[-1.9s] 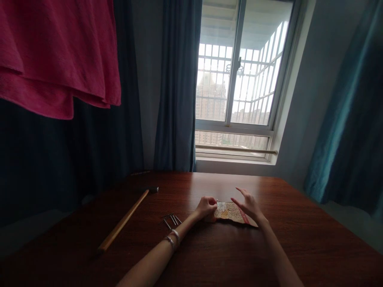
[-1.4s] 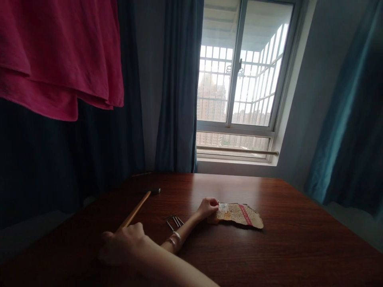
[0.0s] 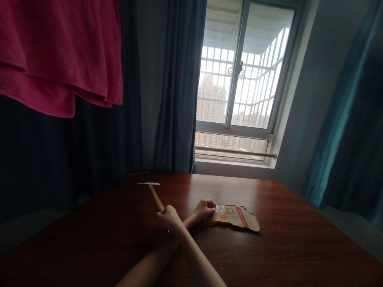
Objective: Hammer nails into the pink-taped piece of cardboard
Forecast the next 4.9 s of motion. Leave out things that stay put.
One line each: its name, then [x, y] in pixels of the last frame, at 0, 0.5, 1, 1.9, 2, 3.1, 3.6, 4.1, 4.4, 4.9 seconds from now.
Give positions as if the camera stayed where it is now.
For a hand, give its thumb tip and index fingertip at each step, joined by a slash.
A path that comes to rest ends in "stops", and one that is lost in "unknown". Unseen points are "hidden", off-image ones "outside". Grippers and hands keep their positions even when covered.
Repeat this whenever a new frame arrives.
wooden-handled hammer: [160, 205] [218, 201] [232, 222] [229, 223] stops
right hand: [158, 214]/[160, 217] [220, 212]/[220, 221] [242, 244]/[238, 257] [238, 242]/[234, 257] [238, 241]/[234, 255] [240, 241]/[234, 258] [241, 239]/[234, 254] [237, 240]/[232, 255] [240, 238]/[234, 252] [238, 237]/[233, 252]

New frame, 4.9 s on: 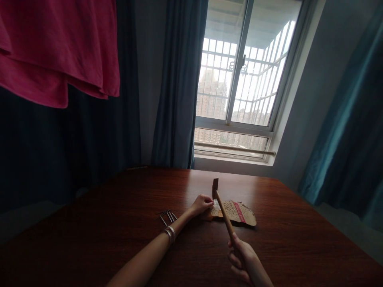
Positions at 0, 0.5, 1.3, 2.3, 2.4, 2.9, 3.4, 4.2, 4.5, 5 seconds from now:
wooden-handled hammer: [227, 218] [226, 216] [227, 215] [227, 217] [227, 216] [236, 215] [268, 223] [265, 224] stops
left hand: [214, 204]/[214, 206] [213, 204]/[214, 206] [213, 205]/[214, 206] [213, 205]/[214, 206] [213, 205]/[214, 206] [213, 205]/[214, 205] [214, 206]/[214, 201] [216, 220]/[214, 195] stops
right hand: [234, 232]/[230, 246] [233, 230]/[229, 244] [234, 229]/[229, 243] [235, 232]/[229, 246] [236, 232]/[229, 246] [240, 233]/[240, 245] [267, 239]/[271, 248] [266, 236]/[269, 245] [269, 240]/[273, 250] [266, 237]/[270, 235]

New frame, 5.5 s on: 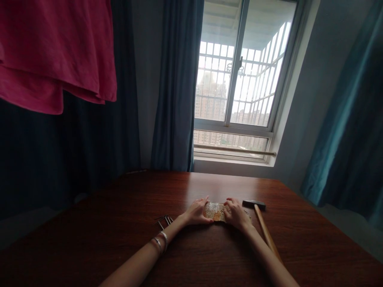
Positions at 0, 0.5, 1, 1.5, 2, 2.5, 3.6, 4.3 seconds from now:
metal nail: [161, 225] [161, 225] [161, 225] [161, 226] [160, 219] [200, 208] [210, 203] [210, 205]
left hand: [212, 223]/[211, 198] [212, 222]/[211, 197] [172, 210]/[162, 219] [160, 226]/[157, 228] [158, 224]/[157, 224] [202, 208]/[199, 212] [208, 208]/[210, 207] [208, 206]/[209, 206]
right hand: [227, 209]/[225, 207] [225, 208]/[222, 208] [225, 209]/[221, 208] [226, 210]/[222, 210] [226, 210]/[222, 208] [214, 208]/[211, 208] [215, 201]/[212, 201] [213, 204]/[211, 204]

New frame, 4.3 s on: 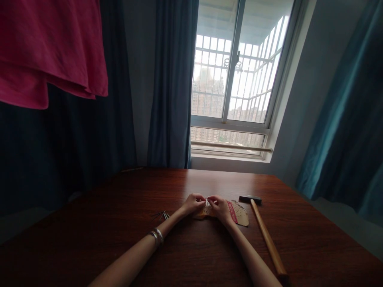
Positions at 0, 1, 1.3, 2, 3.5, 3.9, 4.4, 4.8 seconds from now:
wooden-handled hammer: [263, 228] [263, 228] [263, 228] [263, 228] [236, 217] [224, 216] [222, 216] [224, 213]
right hand: [210, 200]/[207, 200] [209, 203]/[207, 204] [210, 204]/[207, 205] [212, 206]/[208, 203] [245, 237]/[242, 222] [235, 234]/[232, 221] stops

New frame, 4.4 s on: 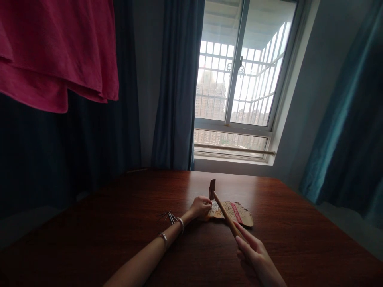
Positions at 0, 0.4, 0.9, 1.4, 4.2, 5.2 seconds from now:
wooden-handled hammer: [227, 217] [229, 214] [228, 217] [228, 216] [228, 218] [244, 212]
right hand: [238, 235]/[234, 223] [239, 233]/[236, 222] [238, 234]/[235, 223] [238, 234]/[235, 223] [238, 236]/[235, 224] [246, 227]/[246, 216]

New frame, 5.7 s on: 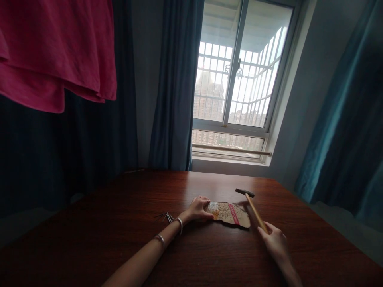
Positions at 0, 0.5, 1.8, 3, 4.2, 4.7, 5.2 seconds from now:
metal nail: hidden hidden hidden [165, 218] [200, 194] [215, 201] [216, 202]
left hand: [213, 219]/[212, 204] [213, 218]/[211, 204] [211, 216]/[210, 203] [160, 214]/[160, 214] [200, 197]/[199, 198] [215, 201]/[213, 202] [217, 203]/[216, 204]
right hand: [261, 228]/[263, 224] [261, 228]/[262, 225] [221, 203]/[221, 205] [223, 205]/[222, 206] [222, 200]/[219, 200] [218, 201]/[215, 202] [218, 201]/[216, 203]

